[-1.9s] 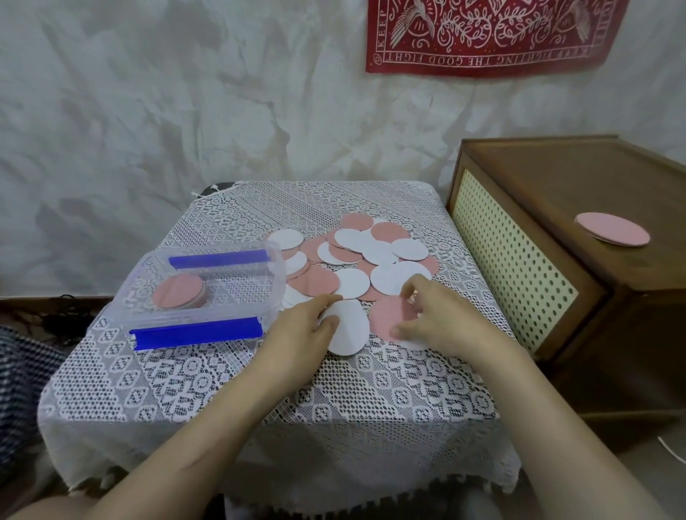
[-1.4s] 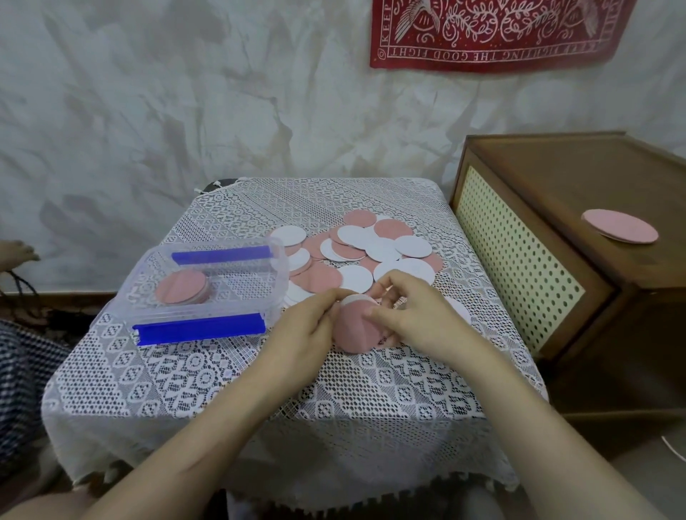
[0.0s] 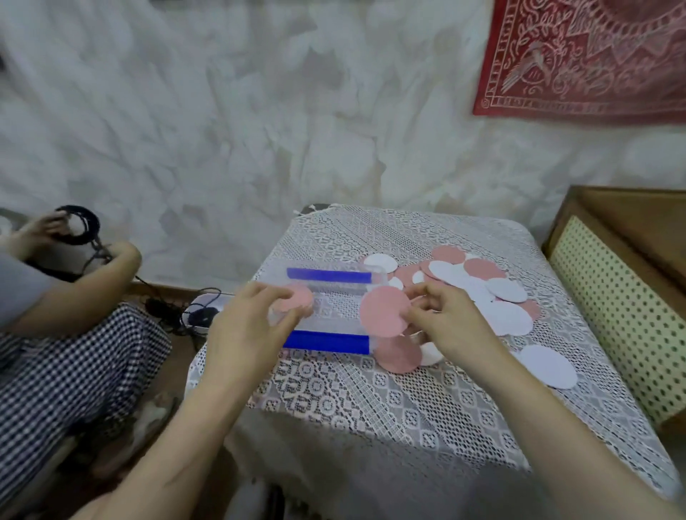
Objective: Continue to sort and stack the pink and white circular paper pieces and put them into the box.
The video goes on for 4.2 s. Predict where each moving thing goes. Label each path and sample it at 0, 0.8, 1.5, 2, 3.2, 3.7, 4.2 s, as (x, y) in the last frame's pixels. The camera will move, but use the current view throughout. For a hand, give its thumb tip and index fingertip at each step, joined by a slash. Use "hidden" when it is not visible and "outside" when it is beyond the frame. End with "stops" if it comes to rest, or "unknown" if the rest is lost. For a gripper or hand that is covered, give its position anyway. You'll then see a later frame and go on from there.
pink paper circle: (385, 311) (297, 294) (290, 295) (290, 293) (297, 294) stops
white paper circle: (548, 366) (548, 366) (548, 366) (548, 366) (548, 366) (547, 365) (501, 376)
left hand: (305, 303)/(295, 295) (287, 304)/(254, 273) (287, 304)/(255, 271) (288, 301)/(255, 271) (493, 325)/(466, 317) (514, 362)/(493, 337) (501, 363)/(491, 349)
right hand: (407, 314)/(402, 302) (321, 288)/(316, 287) (309, 305)/(305, 290) (313, 299)/(305, 289) (507, 322)/(511, 320) (539, 361)/(527, 350) (505, 349)/(503, 357)

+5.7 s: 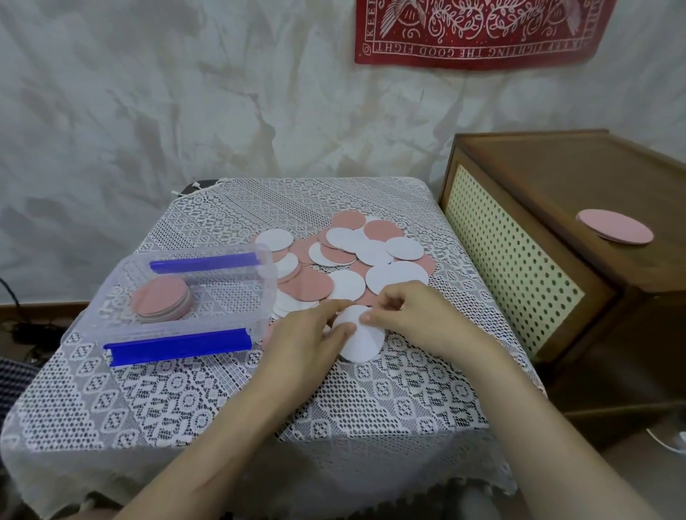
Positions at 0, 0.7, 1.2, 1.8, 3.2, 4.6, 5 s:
white paper circle: (359, 333) (348, 332) (341, 331) hidden hidden hidden hidden
white paper circle: (386, 279) (378, 304) (372, 321) (374, 325) (237, 312) (154, 292) (152, 291)
left hand: (352, 321)/(357, 299) (341, 315)/(342, 289) (339, 310)/(343, 288) (358, 324)/(365, 293) (140, 369)/(130, 377) (124, 323)/(82, 268) (129, 322)/(93, 273)
right hand: (360, 313)/(383, 321) (374, 312)/(389, 281) (382, 308)/(391, 307) (389, 322)/(390, 315) (254, 304)/(251, 293) (163, 312)/(164, 285) (157, 313)/(162, 283)

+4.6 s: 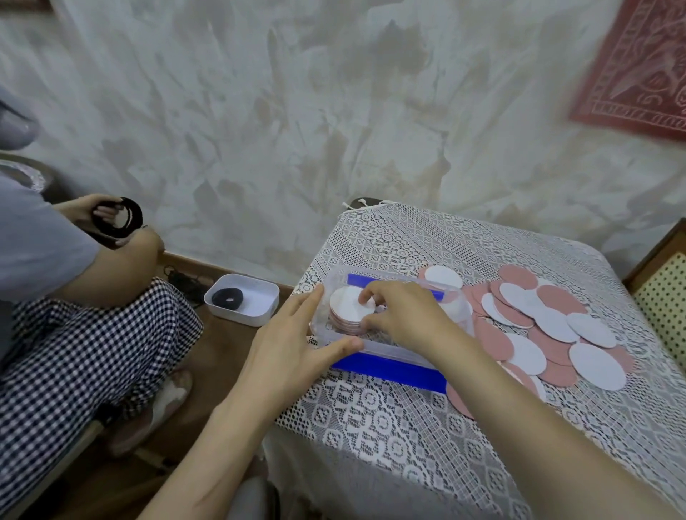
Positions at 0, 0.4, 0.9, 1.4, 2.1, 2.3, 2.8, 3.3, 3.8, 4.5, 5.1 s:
white paper circle: (525, 354) (525, 354) (525, 354) (525, 354) (525, 354) (522, 353) (545, 373) (592, 385) (504, 409) (518, 406) (494, 427)
pink paper circle: (494, 341) (494, 341) (494, 341) (494, 341) (494, 341) (494, 341) (494, 341) (494, 341) (503, 358) (554, 372) (491, 394)
pink paper circle: hidden hidden hidden hidden hidden hidden hidden hidden (517, 346) (517, 346) (497, 338)
left hand: (363, 337)/(323, 272) (366, 337)/(324, 277) (420, 303)/(401, 290) (570, 340)/(542, 319) (547, 389)/(522, 354) (542, 390)/(515, 341) (554, 397)/(531, 355) (547, 412)/(536, 365) (503, 389)/(500, 390) (512, 378)/(505, 391) (498, 382)/(494, 376)
right hand: (359, 325)/(359, 299) (359, 326)/(359, 297) (438, 313)/(445, 306) (588, 352)/(585, 342) (590, 362)/(570, 352) (553, 364)/(538, 346) (545, 384)/(546, 368) (607, 377)/(604, 379) (534, 369)/(545, 378) (576, 377)/(588, 392) (505, 340)/(496, 333)

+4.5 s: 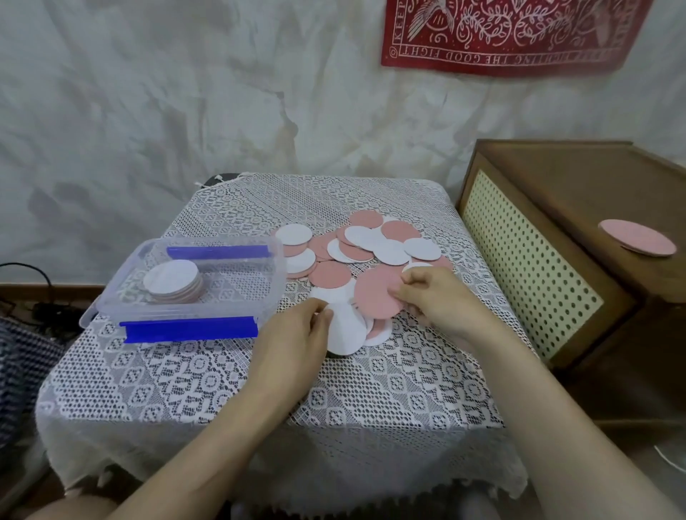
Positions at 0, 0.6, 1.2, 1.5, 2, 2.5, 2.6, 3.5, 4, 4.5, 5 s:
white paper circle: (344, 328) (327, 352) (332, 353) (352, 355) hidden hidden hidden hidden hidden hidden hidden
pink paper circle: (379, 292) (329, 324) (332, 326) (346, 343) hidden hidden hidden hidden hidden hidden hidden
pink paper circle: (330, 276) (325, 274) (371, 305) (366, 323) (363, 302) (359, 301) (360, 305) (317, 313) (208, 274) (184, 272) (189, 277)
left hand: (326, 304)/(328, 318) (318, 311)/(321, 308) (320, 314)/(323, 306) (343, 315)/(350, 308) (342, 302)/(354, 277) (341, 297)/(351, 267) (343, 302)/(353, 276) (259, 337)/(255, 328) (114, 292)/(90, 288) (124, 284)/(107, 259) (113, 283)/(106, 259)
right hand: (388, 289)/(395, 298) (333, 274)/(332, 271) (375, 293)/(382, 289) (381, 305)/(388, 308) (377, 298)/(376, 293) (380, 293)/(371, 293) (379, 297)/(374, 300) (336, 308)/(332, 299) (223, 265)/(219, 260) (193, 260)/(191, 253) (179, 288)/(208, 265)

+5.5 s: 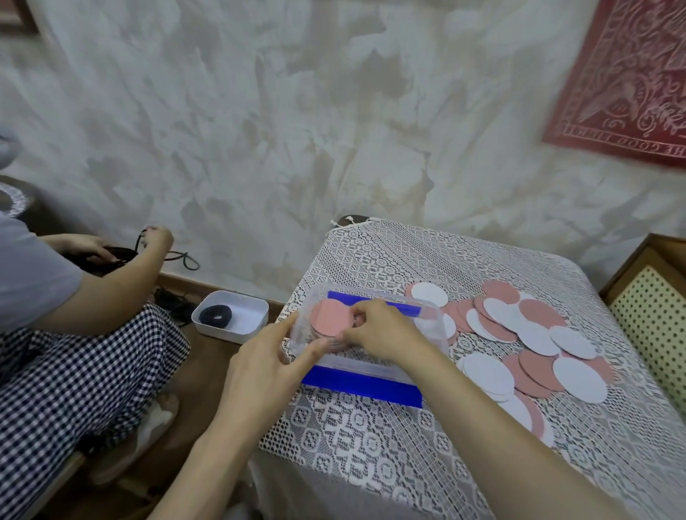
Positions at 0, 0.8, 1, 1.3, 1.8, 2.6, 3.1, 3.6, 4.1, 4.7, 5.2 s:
white paper circle: hidden hidden (518, 419) (518, 419) (526, 420) (522, 434) (519, 444) (507, 431) (502, 453) hidden hidden
white paper circle: hidden hidden hidden hidden hidden (545, 390) (537, 398) (537, 413) (503, 422) (494, 419) (539, 383)
pink paper circle: (471, 417) (471, 417) (471, 417) (471, 417) (471, 417) (471, 417) (471, 417) (471, 417) (471, 417) (545, 410) (534, 411)
left hand: (329, 338)/(306, 302) (377, 321)/(356, 305) (430, 325)/(403, 308) (507, 357)/(471, 342) (511, 404)/(506, 378) (556, 429)/(540, 385) (506, 414)/(500, 411) (492, 402)/(486, 407) (494, 408)/(502, 406) (481, 404)/(490, 387) (524, 400)/(539, 390)
right hand: (339, 333)/(348, 314) (407, 326)/(421, 316) (460, 331)/(469, 321) (539, 359)/(540, 344) (535, 406)/(532, 403) (561, 384)/(570, 387) (542, 400)/(538, 391) (542, 401)/(553, 401) (519, 401)/(523, 401) (558, 393)/(561, 388) (545, 402)/(547, 398)

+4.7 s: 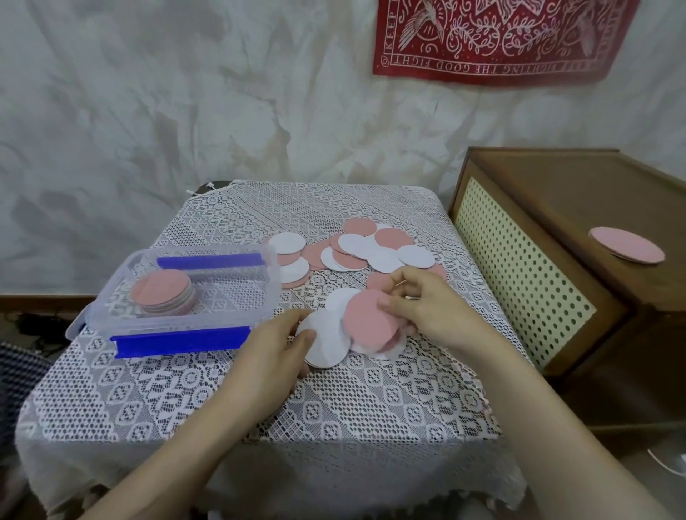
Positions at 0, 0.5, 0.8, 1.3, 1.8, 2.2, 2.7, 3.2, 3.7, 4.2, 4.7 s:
white paper circle: (324, 338) (354, 293) (368, 287) hidden hidden hidden hidden hidden hidden hidden hidden
pink paper circle: (371, 317) (356, 320) (370, 308) (370, 305) (358, 324) (342, 339) (200, 286) (158, 287) (157, 290) (162, 285) (163, 283)
left hand: (308, 327)/(320, 310) (339, 312)/(353, 299) (345, 303)/(356, 289) (349, 304)/(356, 287) (336, 322)/(339, 298) (282, 355)/(281, 340) (133, 308)/(112, 321) (118, 296)/(99, 275) (117, 300)/(101, 277) (114, 299)/(98, 275) (120, 297)/(102, 276)
right hand: (379, 299)/(380, 293) (364, 309)/(364, 305) (382, 306)/(374, 292) (383, 302)/(388, 307) (378, 314)/(373, 316) (363, 329)/(355, 325) (227, 275)/(222, 273) (181, 274)/(174, 267) (148, 311)/(182, 283) (158, 305)/(187, 275) (158, 308)/(184, 285)

